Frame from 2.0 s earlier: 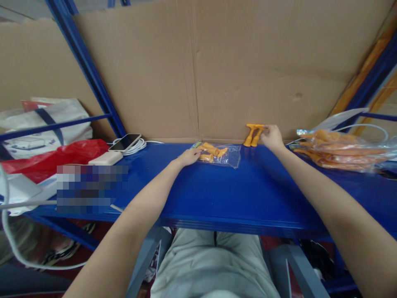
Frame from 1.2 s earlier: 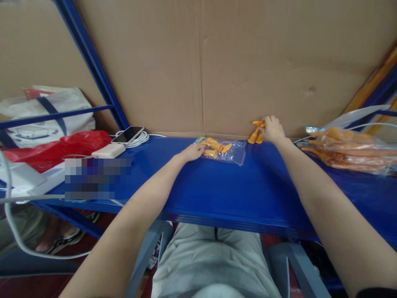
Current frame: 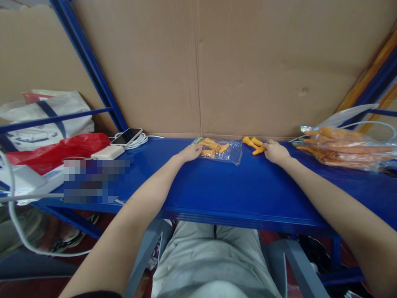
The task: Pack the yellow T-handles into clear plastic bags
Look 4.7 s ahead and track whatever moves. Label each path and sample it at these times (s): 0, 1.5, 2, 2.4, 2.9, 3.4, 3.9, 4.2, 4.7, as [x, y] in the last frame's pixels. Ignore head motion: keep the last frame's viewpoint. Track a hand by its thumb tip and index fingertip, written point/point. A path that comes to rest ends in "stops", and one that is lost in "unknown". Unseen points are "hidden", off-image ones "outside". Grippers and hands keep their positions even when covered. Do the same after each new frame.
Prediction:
clear plastic bag with colorful header: [219, 150] [219, 150] [224, 152] [227, 153] stops
yellow T-handle: [252, 145] [262, 151] [247, 152] [251, 153] [245, 155] [238, 154] [230, 155] [225, 154] hidden
yellow T-handle: [260, 143] [268, 147] stops
left hand: [201, 148]/[205, 147] [204, 149]/[207, 148] [208, 151]/[213, 147] [212, 153]/[217, 149] [214, 154]/[218, 149] [214, 154]/[219, 149] [211, 147]/[212, 144] stops
right hand: [266, 148]/[259, 147] [269, 155]/[270, 158] [258, 153]/[253, 153] [261, 153]/[256, 153] [247, 158]/[244, 156] [241, 157]/[238, 156] [239, 158]/[235, 156] [236, 160]/[235, 154] [235, 161]/[234, 161]

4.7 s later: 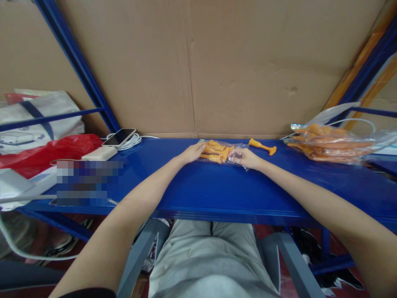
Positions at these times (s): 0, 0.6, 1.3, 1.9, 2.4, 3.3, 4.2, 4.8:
yellow T-handle: [262, 147] [255, 143] [265, 146] [243, 149] [231, 148] hidden hidden hidden
right hand: [229, 159]/[228, 159] [252, 146]/[249, 147] [269, 150]/[273, 153] [249, 152]/[250, 153] [234, 153]/[235, 151] [232, 156]/[233, 150] [232, 159]/[225, 148] [232, 153]/[228, 149]

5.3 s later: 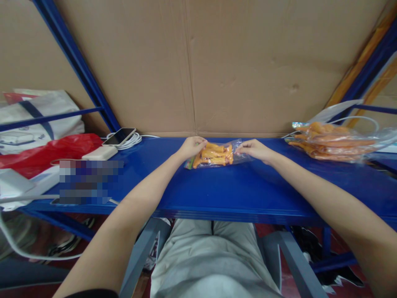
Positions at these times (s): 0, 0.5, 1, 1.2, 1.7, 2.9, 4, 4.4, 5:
clear plastic bag with colorful header: [215, 155] [216, 164] stops
left hand: [207, 142]/[204, 150] [204, 141]/[205, 149] [206, 145]/[206, 144] [205, 144]/[205, 144] [203, 146]/[201, 146] [202, 150]/[206, 150] stops
right hand: [236, 151]/[236, 154] [243, 140]/[249, 150] [236, 150]/[238, 149] [235, 148]/[238, 147] [234, 150]/[237, 149] [237, 152]/[239, 151] [241, 151]/[239, 152] stops

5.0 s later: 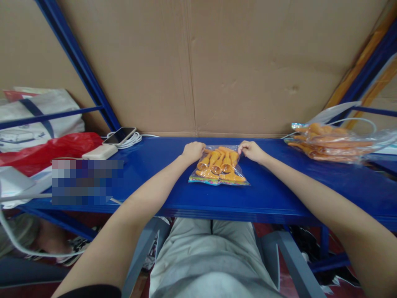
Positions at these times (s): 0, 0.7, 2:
left hand: [199, 150]/[202, 152] [202, 150]/[207, 152] [206, 150]/[217, 145]
right hand: [243, 150]/[240, 154] [229, 150]/[245, 156] [230, 155]/[228, 154]

